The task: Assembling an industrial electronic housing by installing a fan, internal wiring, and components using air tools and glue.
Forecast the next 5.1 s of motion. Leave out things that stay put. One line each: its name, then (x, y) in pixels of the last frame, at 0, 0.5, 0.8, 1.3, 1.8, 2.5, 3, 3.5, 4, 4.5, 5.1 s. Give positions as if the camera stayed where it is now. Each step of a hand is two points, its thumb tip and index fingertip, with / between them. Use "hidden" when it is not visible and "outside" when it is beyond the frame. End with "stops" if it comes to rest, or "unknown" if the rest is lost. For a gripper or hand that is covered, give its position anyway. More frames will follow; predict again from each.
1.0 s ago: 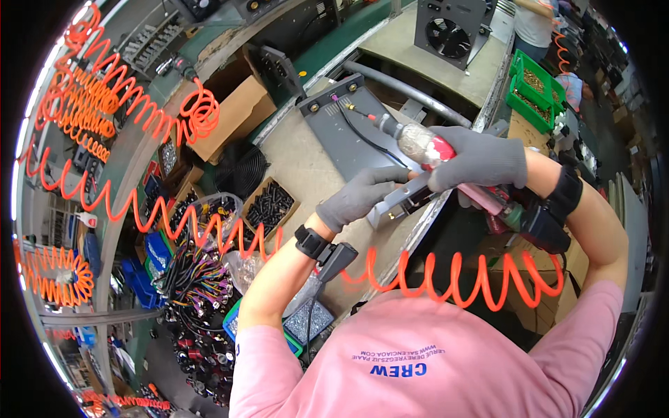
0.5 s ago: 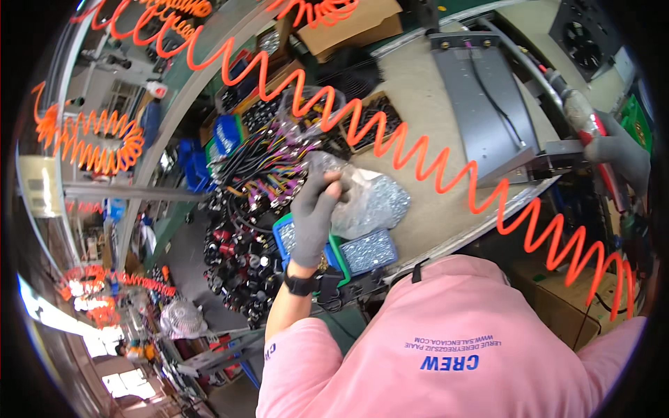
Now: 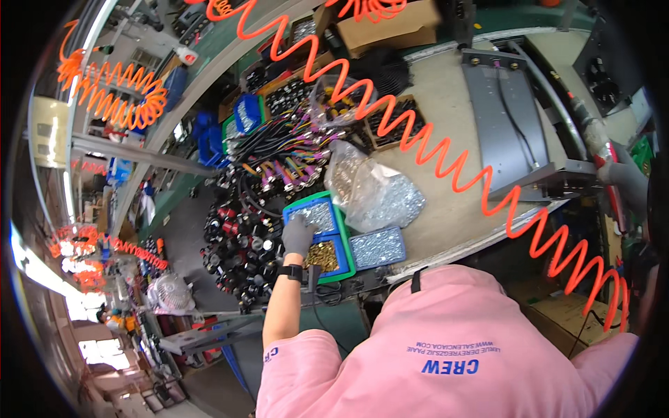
red and silver air screwdriver: (600, 146) (602, 149) (603, 154) (602, 159) (607, 167) (608, 166) (605, 160) (601, 152) (596, 147) (557, 281) (546, 259)
left hand: (315, 226)/(302, 219) (304, 219)/(301, 219) (293, 211)/(295, 217) (494, 137)/(494, 149) (548, 171)/(550, 177) (553, 186)/(555, 189) (540, 203)/(553, 185) (539, 198)/(546, 185) (530, 184)/(531, 173) (533, 178)/(544, 164) (531, 179)/(545, 163)
right hand: (608, 176)/(593, 139) (600, 181)/(594, 169) (600, 185)/(594, 166) (601, 194)/(590, 160) (604, 200)/(594, 163) (605, 197)/(594, 164) (602, 192)/(593, 159) (596, 180)/(594, 171) (585, 177)/(584, 151) (535, 310)/(555, 270) (528, 283)/(543, 250)

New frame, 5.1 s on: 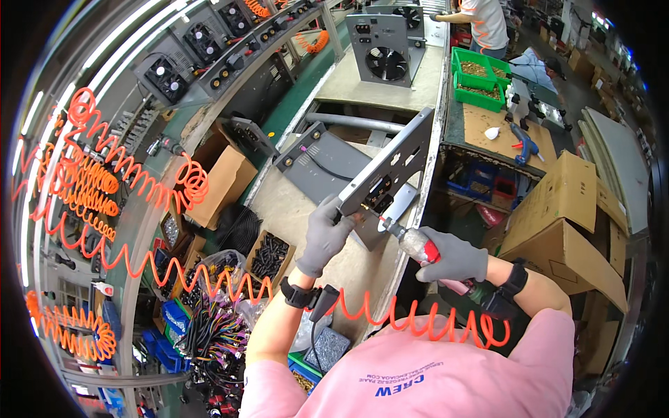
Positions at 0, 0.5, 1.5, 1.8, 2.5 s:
red and silver air screwdriver: (420, 248) (408, 247) (417, 273) (401, 282) (388, 283)
left hand: (356, 219)/(356, 198) (349, 220)/(350, 208) (302, 283)/(306, 270) (242, 354)/(243, 344) (303, 383)/(294, 380)
right hand: (421, 276)/(415, 244) (414, 277)/(413, 255) (423, 303)/(409, 271) (413, 307)/(393, 282) (405, 306)/(385, 283)

